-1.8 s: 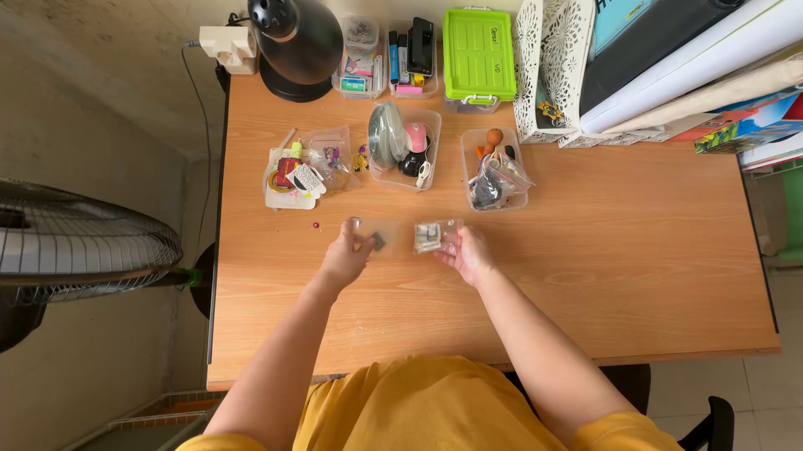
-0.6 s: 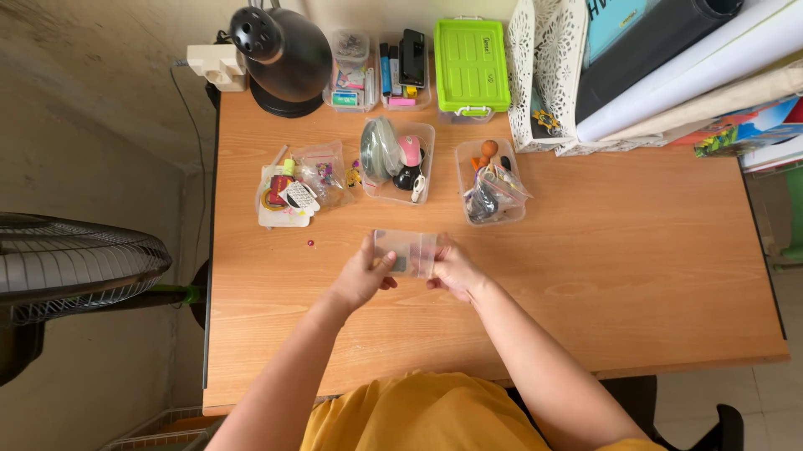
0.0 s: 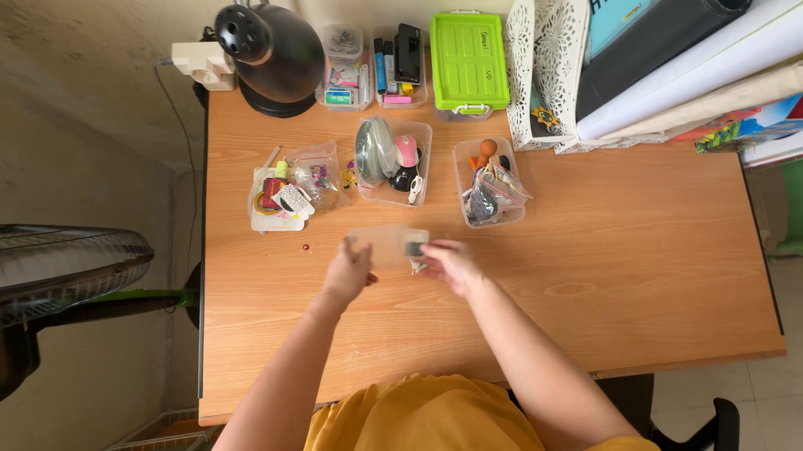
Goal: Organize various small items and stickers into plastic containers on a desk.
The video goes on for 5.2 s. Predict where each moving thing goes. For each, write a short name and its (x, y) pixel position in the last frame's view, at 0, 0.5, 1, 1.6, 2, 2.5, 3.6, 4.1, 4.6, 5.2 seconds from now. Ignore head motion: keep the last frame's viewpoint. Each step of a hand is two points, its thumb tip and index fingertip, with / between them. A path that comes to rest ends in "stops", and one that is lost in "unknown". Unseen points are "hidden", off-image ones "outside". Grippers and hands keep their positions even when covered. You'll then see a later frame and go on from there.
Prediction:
clear zip bag: (376, 246) (362, 228) (362, 228) (362, 228) (362, 228) (362, 228) (362, 228) (362, 228) (376, 230) (396, 250)
small packet of white and blue items: (420, 263) (425, 253) (410, 248) (452, 256) (449, 273) (448, 283) (428, 253) (430, 236) (430, 230) (451, 236)
memory card in a clear case: (415, 244) (401, 286) stops
left hand: (370, 246)/(355, 238) (353, 246)/(331, 218) (405, 263)/(406, 247) (433, 278)/(429, 263) (407, 277)/(413, 230) (429, 299)/(410, 229) (411, 256)/(405, 221) (371, 253)/(367, 230) (375, 254)/(365, 211) (406, 282)/(377, 215)
right hand: (420, 247)/(418, 244) (438, 264)/(440, 260) (433, 252)/(429, 249) (493, 250)/(488, 246) (498, 252)/(498, 249) (493, 260)/(478, 227) (466, 232)/(454, 221) (436, 233)/(434, 229) (444, 223)/(437, 223) (472, 229)/(463, 224)

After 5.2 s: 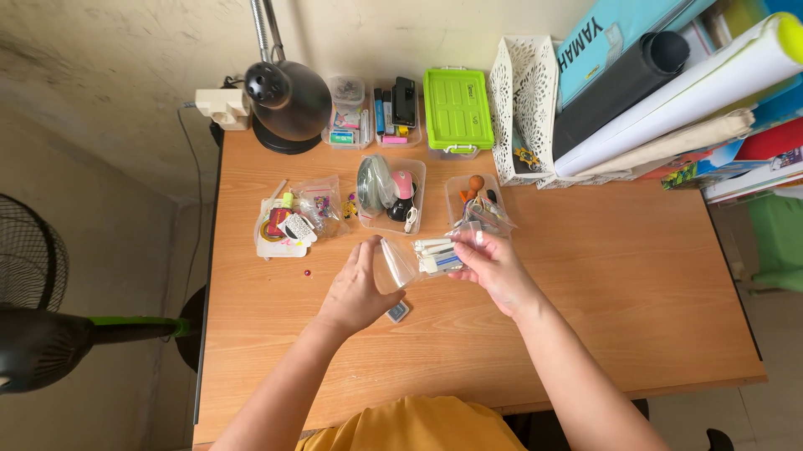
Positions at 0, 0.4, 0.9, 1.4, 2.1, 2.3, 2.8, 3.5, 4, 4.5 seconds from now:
clear zip bag: (393, 266) (404, 280) (405, 288) (409, 279) (380, 253) (365, 261) (373, 255) (406, 264) (437, 283) (481, 310)
small packet of white and blue items: (440, 254) (449, 253) (421, 292) (415, 287) (383, 257) (371, 265) hidden hidden hidden hidden
memory card in a clear case: (398, 311) (398, 311) (398, 311) (398, 311) (398, 311) (398, 311) (415, 253) (411, 246) (437, 252) (468, 276)
left hand: (401, 295)/(377, 235) (412, 307)/(380, 250) (414, 304)/(388, 267) (415, 296)/(397, 253) (398, 277)/(353, 226) (393, 280)/(337, 232) (388, 280)/(345, 236) (414, 281)/(385, 244) (453, 313)/(396, 220) (483, 328)/(458, 267)
right hand: (459, 248)/(450, 243) (475, 251)/(466, 237) (434, 288)/(435, 278) (429, 277)/(427, 269) (430, 257)/(414, 246) (398, 297)/(402, 271) (406, 259)/(407, 240) (424, 265)/(412, 243) (459, 257)/(468, 257) (519, 292)/(516, 297)

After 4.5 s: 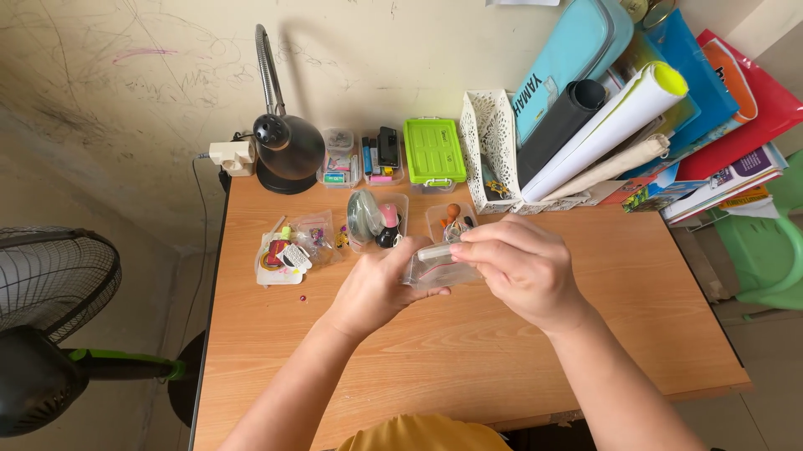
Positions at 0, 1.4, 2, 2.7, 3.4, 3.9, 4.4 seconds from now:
clear zip bag: (439, 267) (417, 274) (423, 251) (417, 254) (420, 253) (430, 260) (426, 269)
memory card in a clear case: (435, 253) (411, 253) (413, 258) (415, 262) (415, 264) hidden hidden
left hand: (448, 294)/(427, 246) (422, 281)/(406, 234) (443, 286)/(414, 211) (418, 255)/(387, 224) (421, 254)/(402, 213) (435, 279)/(422, 234) (430, 261)/(417, 239)
right hand: (466, 252)/(461, 249) (438, 260)/(454, 251) (450, 260)/(421, 246) (441, 242)/(427, 245) (446, 240)/(439, 228) (442, 249)/(433, 243) (435, 248)/(437, 238)

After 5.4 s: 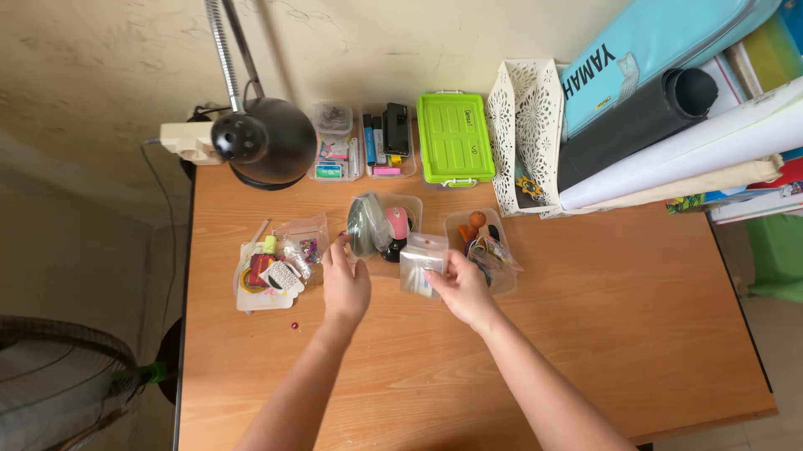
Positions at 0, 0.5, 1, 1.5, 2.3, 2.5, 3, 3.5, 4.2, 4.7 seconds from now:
clear zip bag: (423, 264) (410, 245) (475, 218) (471, 218) (469, 229) (465, 236) (467, 232) (464, 227) hidden hidden
small packet of white and blue items: (423, 278) (437, 260) (450, 242) (463, 224) hidden hidden hidden hidden hidden hidden
small orange and yellow item: (465, 233) (465, 233) hidden hidden hidden (491, 247) (499, 231) hidden hidden hidden
left hand: (360, 262)/(347, 237) (369, 275)/(358, 236) (452, 278)/(464, 251) (441, 269)/(450, 251) (469, 255)/(475, 221) (464, 257)/(466, 231) (459, 254)/(469, 220) (458, 251)/(457, 219) (464, 254)/(461, 215) (463, 249)/(466, 213)
right hand: (426, 275)/(429, 265) (411, 263)/(418, 241) (475, 222)/(488, 201) (471, 233)/(492, 196) (516, 236)/(510, 223) (497, 250)/(496, 238) (507, 230)/(510, 219) (471, 225)/(473, 227) (482, 241)/(494, 242) (500, 265)/(499, 267)

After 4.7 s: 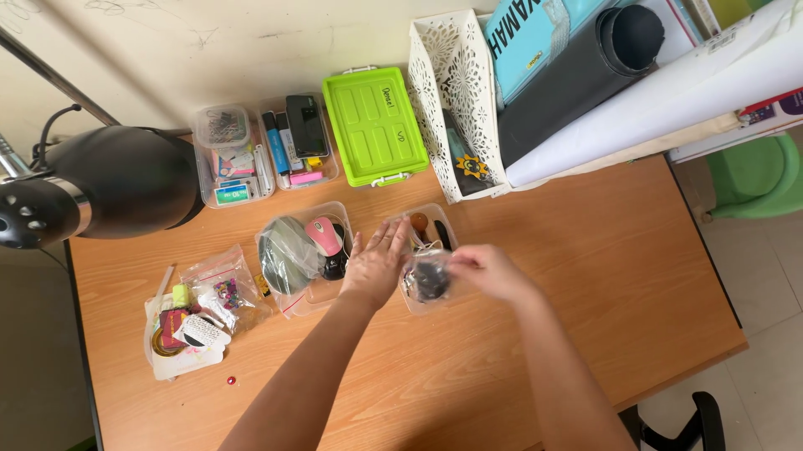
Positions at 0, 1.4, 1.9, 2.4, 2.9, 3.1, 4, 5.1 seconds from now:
bundle of black and white cables: (425, 248) (435, 278) (378, 333) (380, 334) (384, 304) (317, 287) (313, 288) (331, 287)
small plastic bag with a black item: (429, 278) (484, 258) (421, 282) (423, 290) (417, 292) (424, 280) stops
clear plastic tub with pink mouse and gray pouch: (307, 259) (307, 259) (307, 259) (307, 259) (307, 259) (307, 259) (311, 252) (326, 251)
left hand: (408, 258)/(404, 217) (423, 295)/(435, 282) (382, 306)/(391, 268) (390, 300)/(401, 261) (381, 305)/(389, 262) (309, 298)/(302, 276) (308, 316)/(309, 311) (290, 288)/(260, 257)
right hand: (451, 268)/(451, 269) (495, 252)/(504, 230) (419, 268)/(424, 260) (421, 276)/(423, 267) (416, 279)/(408, 271) (342, 294)/(335, 264) (332, 288)/(330, 288) (446, 276)/(452, 274)

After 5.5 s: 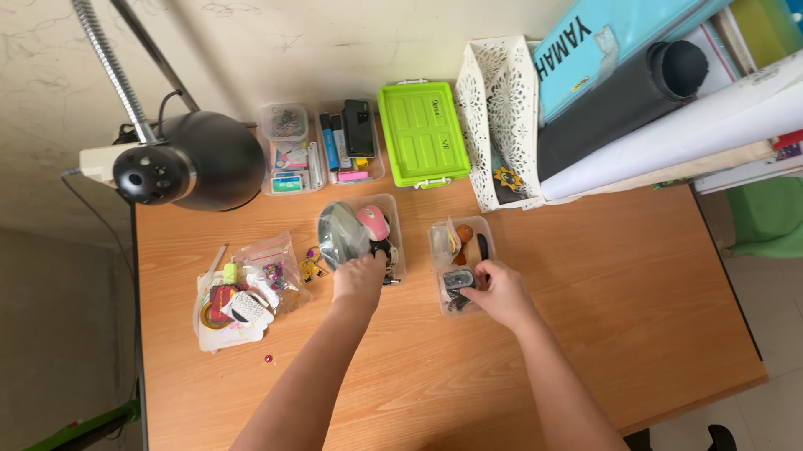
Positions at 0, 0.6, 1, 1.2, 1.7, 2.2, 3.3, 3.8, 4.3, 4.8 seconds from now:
bundle of black and white cables: (380, 271) (328, 232) (334, 238) (334, 228) (349, 230) (391, 248) (384, 246) stops
small plastic bag with a black item: (458, 287) (401, 252) (354, 273) (357, 275) (366, 272) (366, 272) (366, 272) (366, 272) (366, 272) hidden
left hand: (367, 277)/(373, 266) (334, 249)/(321, 237) (327, 250)/(319, 241) (327, 245)/(326, 235) (338, 246)/(326, 232) (358, 247)/(354, 221) (329, 242)/(312, 210) (347, 245)/(323, 223) (325, 232)/(300, 212) (355, 261)/(353, 222)
right hand: (463, 292)/(476, 275) (410, 253)/(414, 231) (370, 284)/(356, 269) (374, 281)/(358, 273) (379, 263)/(372, 256) (398, 242)/(396, 226) (416, 245)/(415, 230) (405, 249)/(412, 225) (452, 251)/(448, 241) (384, 243)/(386, 202)

